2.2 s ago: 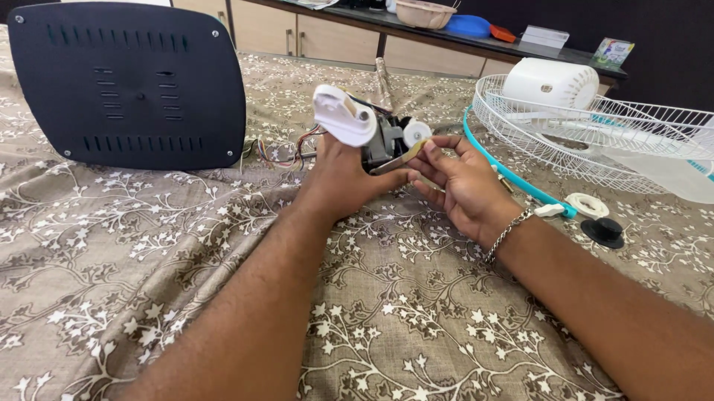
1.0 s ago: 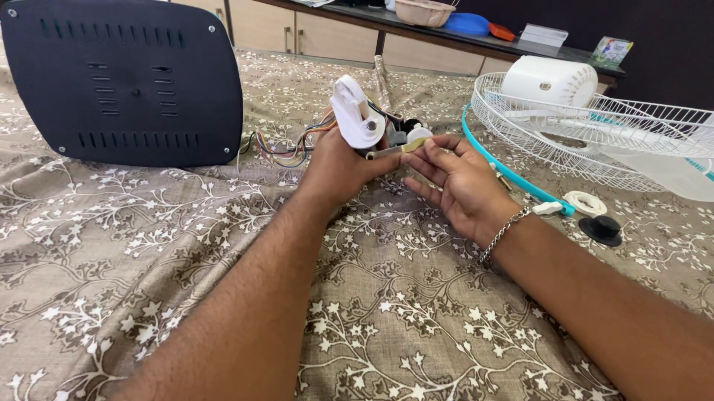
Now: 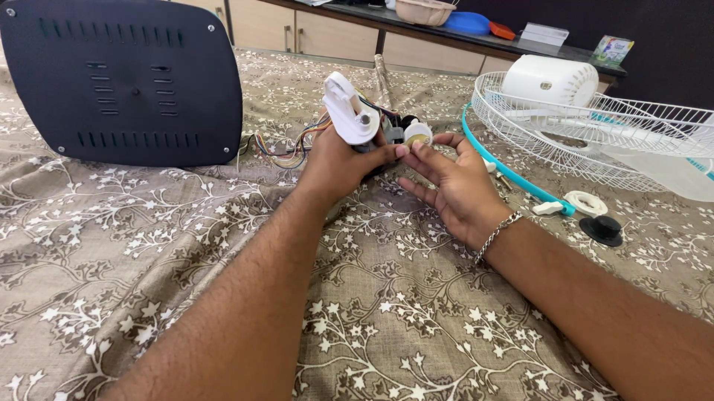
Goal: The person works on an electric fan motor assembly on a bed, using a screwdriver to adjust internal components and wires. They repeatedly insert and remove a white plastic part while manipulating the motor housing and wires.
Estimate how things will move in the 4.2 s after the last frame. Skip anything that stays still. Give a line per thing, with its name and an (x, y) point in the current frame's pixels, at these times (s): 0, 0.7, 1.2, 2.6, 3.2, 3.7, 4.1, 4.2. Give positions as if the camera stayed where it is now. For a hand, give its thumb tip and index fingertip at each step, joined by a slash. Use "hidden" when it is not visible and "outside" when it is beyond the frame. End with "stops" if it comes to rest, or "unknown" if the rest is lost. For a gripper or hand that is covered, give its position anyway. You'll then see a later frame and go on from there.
right hand: (423, 145)/(434, 141) (419, 147)/(418, 152) (495, 108)/(493, 114) (520, 172)/(523, 167) (534, 160)/(525, 159) (545, 218)/(540, 205) (540, 211)/(536, 199) (542, 207)/(535, 192)

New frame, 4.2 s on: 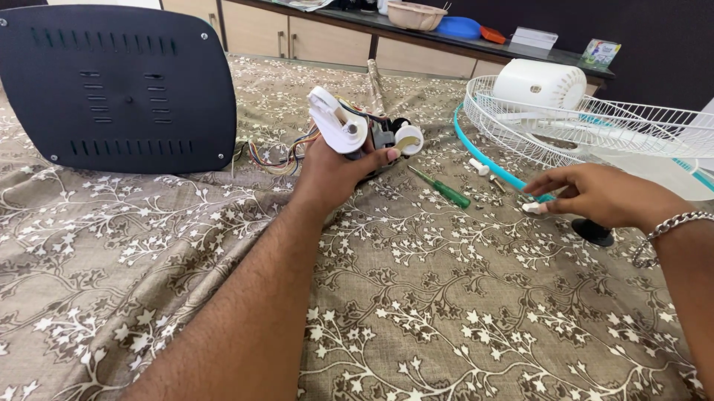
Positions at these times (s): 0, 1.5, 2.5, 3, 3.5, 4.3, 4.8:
fan motor assembly with white bracket: (363, 131) (346, 127) stops
small white plastic clip: (534, 207) (539, 207) (539, 207) (539, 207) (552, 158) (526, 208) (526, 208)
left hand: (395, 159)/(369, 150) (380, 143)/(347, 136) stops
right hand: (537, 211)/(530, 196) (422, 208)/(412, 169) (441, 210)/(423, 202) (551, 201)/(537, 197) (554, 162)/(546, 159) (529, 193)/(520, 179) (479, 178)/(481, 172)

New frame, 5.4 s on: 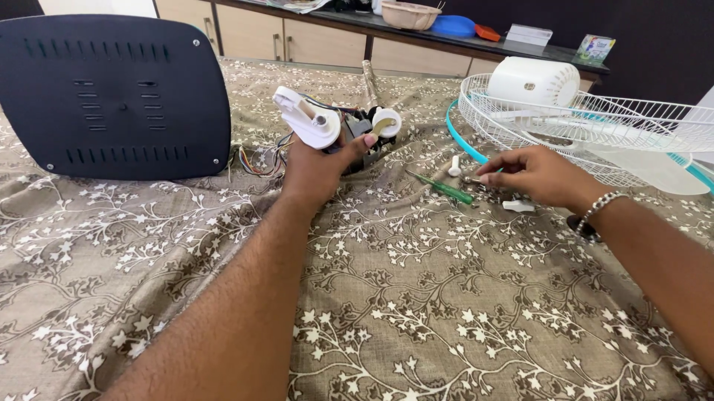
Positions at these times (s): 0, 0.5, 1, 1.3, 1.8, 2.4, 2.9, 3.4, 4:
small white plastic clip: (518, 205) (518, 205) (518, 205) (518, 205) (518, 205) (518, 202) (490, 190) stops
black round blade cap: (579, 225) (579, 225) (579, 225) (579, 225) (579, 225) (579, 225) (579, 225) (587, 226) (580, 161)
left hand: (370, 141)/(338, 127) (371, 142)/(341, 131) (371, 140)/(342, 138) (371, 142)/(341, 147) (370, 141)/(339, 130) (370, 141)/(342, 142) (370, 141)/(338, 135) (370, 141)/(342, 137) (371, 139)/(341, 128)
right hand: (485, 181)/(480, 179) (486, 197)/(471, 194) (499, 196)/(494, 188) (510, 180)/(502, 174) (505, 195)/(480, 186) (519, 213)/(517, 197) (568, 142)/(560, 139) (578, 211)/(580, 201) (643, 136)/(634, 140)

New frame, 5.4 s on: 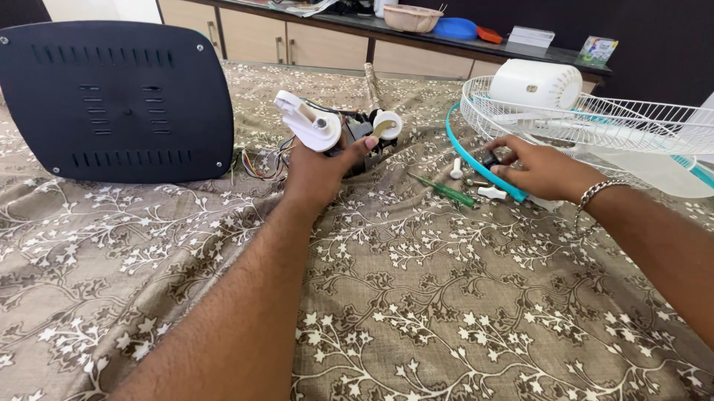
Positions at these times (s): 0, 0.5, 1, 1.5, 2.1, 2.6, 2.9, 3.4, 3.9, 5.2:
black round blade cap: (491, 158) (548, 195) (537, 212) (537, 212) (537, 212) (537, 212) (537, 212) (537, 212) (537, 212) hidden
white plastic ring nut: (546, 202) (546, 202) (546, 202) (551, 203) (556, 204) (572, 218) (572, 218) (572, 218) (572, 218) hidden
teal plastic grille rim: (476, 166) (476, 166) (476, 166) (479, 151) (473, 155) stops
right hand: (496, 174)/(488, 149) (547, 183)/(544, 182) (520, 185)/(509, 182) (517, 182)/(509, 177) (552, 211)/(550, 205) (509, 186)/(506, 182) (494, 200)/(504, 189) (523, 190)/(523, 182) (505, 192)/(494, 185) (477, 183)/(473, 166)

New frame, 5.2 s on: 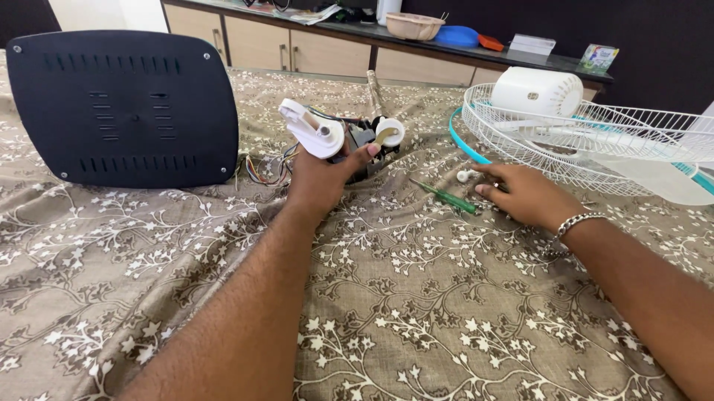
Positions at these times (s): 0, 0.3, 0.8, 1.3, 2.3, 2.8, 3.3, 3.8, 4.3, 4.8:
fan motor assembly with white bracket: (344, 136) (343, 135) (344, 133) (344, 136) (354, 136) (353, 132) (295, 84) (304, 79) (380, 101) (395, 129)
left hand: (373, 150)/(344, 145) (374, 150)/(338, 135) (374, 150)/(347, 139) (374, 151)/(340, 138) (383, 159)/(357, 160) (384, 155)/(355, 140) (330, 91)/(260, 86) (342, 87)/(295, 83) (416, 114)/(383, 120) (428, 147)/(393, 145)
right hand: (480, 188)/(476, 171) (499, 200)/(482, 189) (491, 205)/(485, 201) (466, 165)/(452, 156) (436, 181)/(441, 192) (432, 196)/(431, 170) (405, 187)/(395, 157) (395, 190)/(390, 183) (438, 168)/(445, 182) (464, 170)/(458, 150)

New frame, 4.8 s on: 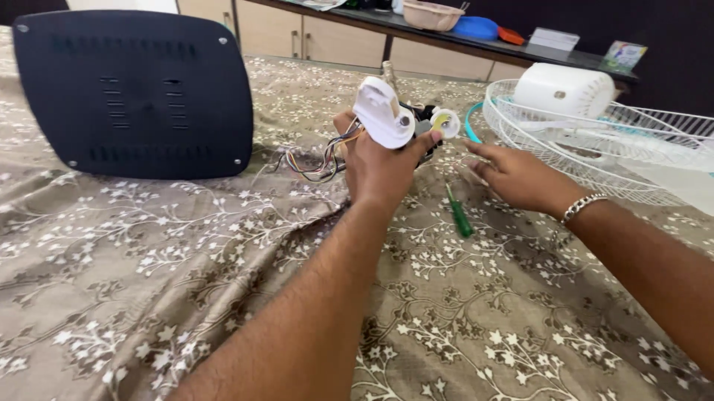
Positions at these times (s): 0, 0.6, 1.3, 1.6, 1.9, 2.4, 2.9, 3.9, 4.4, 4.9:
fan motor assembly with white bracket: (404, 120) (381, 130) (374, 132) (375, 135) (374, 133) (372, 133) (364, 129) (359, 125) stops
teal plastic grille rim: (472, 134) (472, 134) (472, 134) (472, 134) (482, 164) (482, 160) (473, 158) stops
left hand: (438, 140)/(400, 138) (414, 150)/(381, 140) (405, 152)/(378, 139) (405, 155)/(374, 141) (404, 156)/(378, 143) (402, 154)/(376, 145) (396, 146)/(372, 132) (390, 142)/(361, 120) stops
right hand: (473, 165)/(466, 144) (546, 161)/(531, 142) (528, 189)/(516, 182) (507, 200)/(501, 193) (533, 184)/(517, 179) (543, 188)/(515, 184) (525, 201)/(514, 190) (541, 187)/(528, 181) (562, 173)/(558, 174) (561, 196)/(545, 189)

